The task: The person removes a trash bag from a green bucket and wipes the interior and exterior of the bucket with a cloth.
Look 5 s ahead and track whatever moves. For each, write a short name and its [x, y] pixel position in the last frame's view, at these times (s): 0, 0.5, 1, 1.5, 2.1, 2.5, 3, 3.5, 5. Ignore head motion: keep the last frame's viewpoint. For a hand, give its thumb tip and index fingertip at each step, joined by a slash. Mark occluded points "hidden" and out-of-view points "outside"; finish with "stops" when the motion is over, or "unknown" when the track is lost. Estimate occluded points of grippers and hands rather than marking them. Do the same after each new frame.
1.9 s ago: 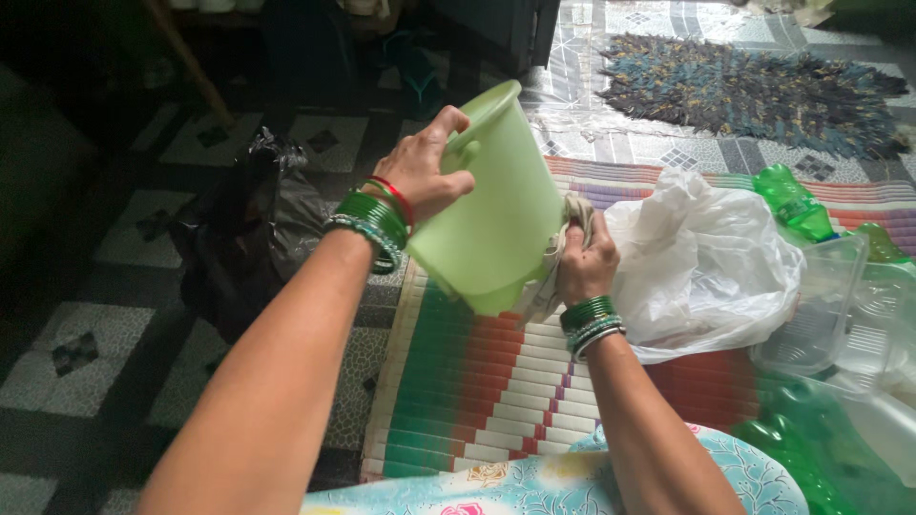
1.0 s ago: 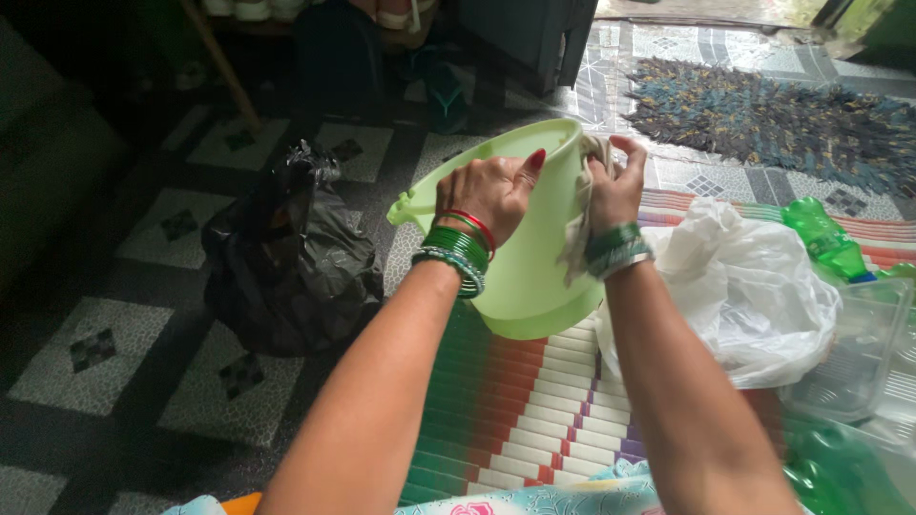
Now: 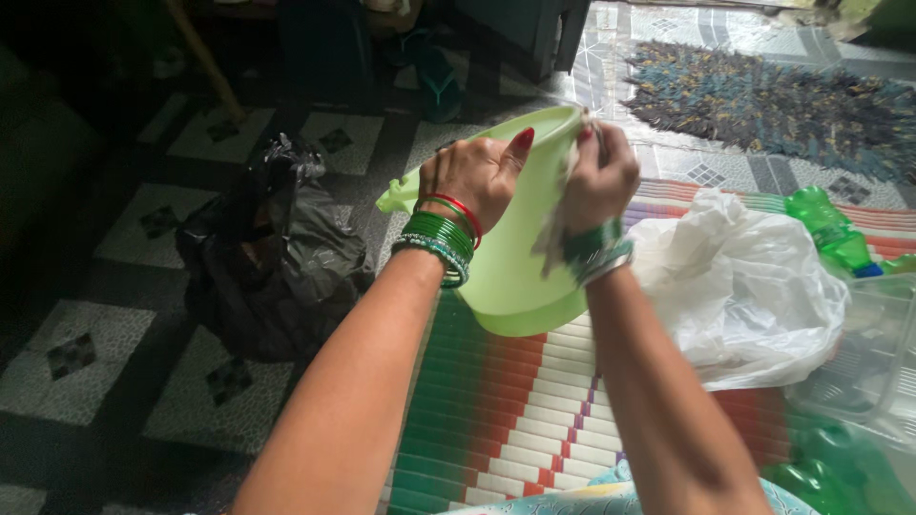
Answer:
light green plastic bucket: [515, 229] [514, 220] [518, 223] [518, 223] [522, 212] [518, 217] [532, 208] [522, 209] [521, 210]
beige wiping cloth: [565, 197] [553, 204] [559, 210] [583, 203] [552, 223] [575, 204] [577, 211] [544, 210] [588, 230]
left hand: [535, 130]/[510, 175] [556, 128]/[531, 165] [553, 133]/[532, 164] [551, 140]/[524, 173] [563, 117]/[536, 144] [557, 121]/[533, 145] [568, 106]/[540, 128] [566, 103]/[541, 128] [520, 103]/[501, 127]
right hand: [591, 131]/[583, 124] [586, 148]/[591, 127] [586, 171]/[591, 141] [608, 167]/[606, 139] [539, 245]/[554, 203] [592, 197]/[595, 161] [586, 211]/[604, 160] [532, 232]/[546, 183] [605, 227]/[616, 187]

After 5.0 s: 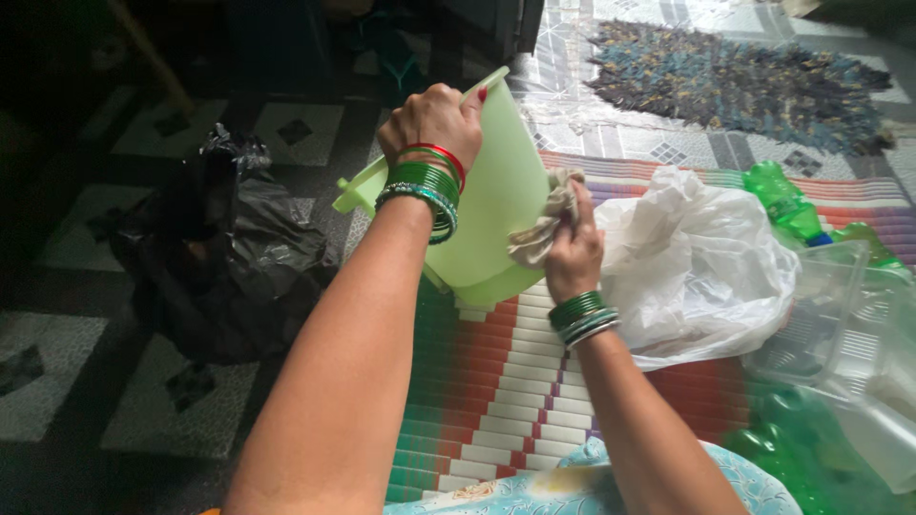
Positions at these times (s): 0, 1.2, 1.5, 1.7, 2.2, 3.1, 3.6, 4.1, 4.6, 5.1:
light green plastic bucket: [481, 200] [476, 190] [473, 193] [465, 195] [473, 224] [469, 217] [476, 218] [462, 229] [493, 222] [470, 212]
beige wiping cloth: [550, 217] [489, 261] [496, 256] [511, 240] [542, 212] [517, 170] [543, 180] [522, 235] [559, 223] [506, 185]
left hand: [474, 91]/[457, 116] [467, 87]/[442, 111] [471, 92]/[452, 119] [457, 102]/[447, 128] [483, 137]/[452, 181] [511, 128]/[474, 165] [487, 133]/[452, 176] [480, 148]/[453, 172] [503, 140]/[481, 173] [518, 87]/[492, 135]
right hand: [566, 215]/[575, 174] [475, 289]/[497, 244] [485, 272]/[512, 232] [514, 241]/[539, 200] [568, 186]/[557, 169] [536, 150]/[553, 113] [562, 156]/[551, 141] [542, 221]/[555, 181] [578, 197]/[585, 161] [487, 225]/[492, 168]

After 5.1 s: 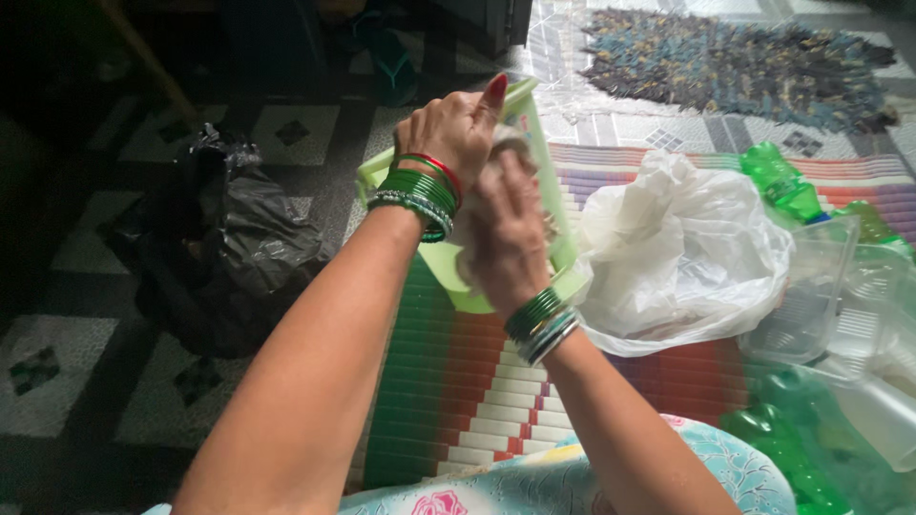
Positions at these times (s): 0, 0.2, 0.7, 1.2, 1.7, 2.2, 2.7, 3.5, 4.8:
light green plastic bucket: [465, 207] [472, 210] [469, 214] [472, 214] [483, 212] [481, 210] [496, 209] stops
beige wiping cloth: [498, 179] [519, 169] [513, 172] [522, 170] [546, 206] [520, 176] [535, 193] [559, 174] [542, 182]
left hand: [505, 83]/[484, 131] [514, 103]/[490, 146] [530, 104]/[508, 127] [531, 111]/[493, 141] [503, 110]/[493, 126] [511, 100]/[495, 124] [525, 102]/[509, 123] [489, 93]/[479, 113] [500, 97]/[482, 116]
right hand: [481, 220]/[483, 163] [534, 168]/[545, 115] [529, 161]/[539, 114] [550, 161]/[551, 112] [568, 179]/[561, 173] [515, 197]/[545, 136] [540, 201]/[567, 148] [552, 172]/[548, 177] [555, 206]/[577, 164]

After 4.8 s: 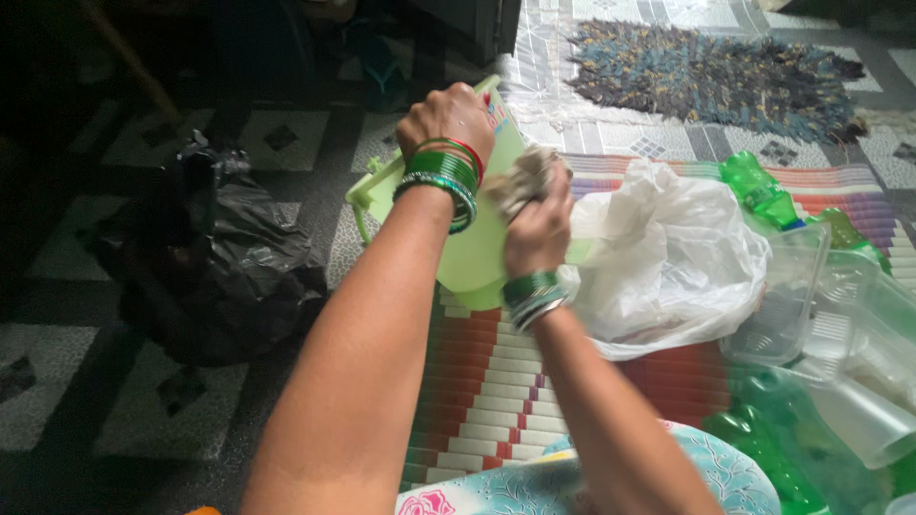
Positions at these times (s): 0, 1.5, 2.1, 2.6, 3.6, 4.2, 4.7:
light green plastic bucket: [477, 207] [465, 208] [473, 216] [479, 215] [471, 224] [448, 237] [446, 243]
beige wiping cloth: [525, 182] [508, 154] [517, 136] [516, 136] [533, 161] [518, 209] [486, 169]
left hand: [484, 97]/[467, 116] [483, 105]/[474, 119] [484, 112]/[474, 134] [481, 120]/[476, 138] [469, 137]/[463, 153] [486, 153]/[463, 122] [489, 98]/[469, 138]
right hand: [538, 205]/[559, 164] [485, 187]/[505, 127] [531, 159]/[541, 127] [530, 131]/[539, 107] [552, 167]/[554, 152] [537, 215]/[549, 186] [496, 170]/[512, 131]

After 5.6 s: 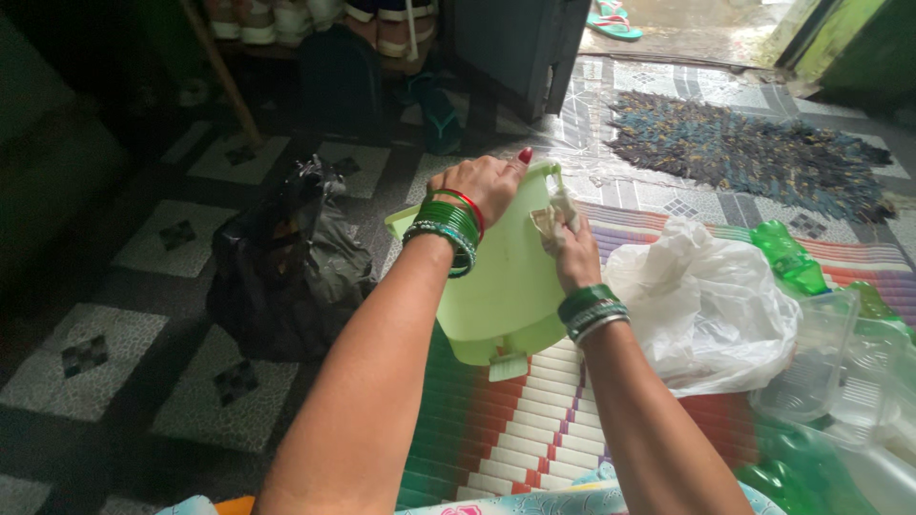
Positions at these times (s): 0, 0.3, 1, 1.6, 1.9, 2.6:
beige wiping cloth: [555, 217] [519, 212] [535, 242] [541, 258] [545, 271] [533, 267]
left hand: [525, 155]/[507, 181] [530, 145]/[503, 178] [515, 164]/[504, 178] [493, 168]/[483, 176] [497, 167]/[481, 177] [499, 174]/[482, 174]
right hand: [558, 221]/[558, 202] [497, 246]/[509, 197] [544, 246]/[552, 213] [557, 256]/[557, 229] [562, 272]/[561, 249] [548, 255]/[550, 229]

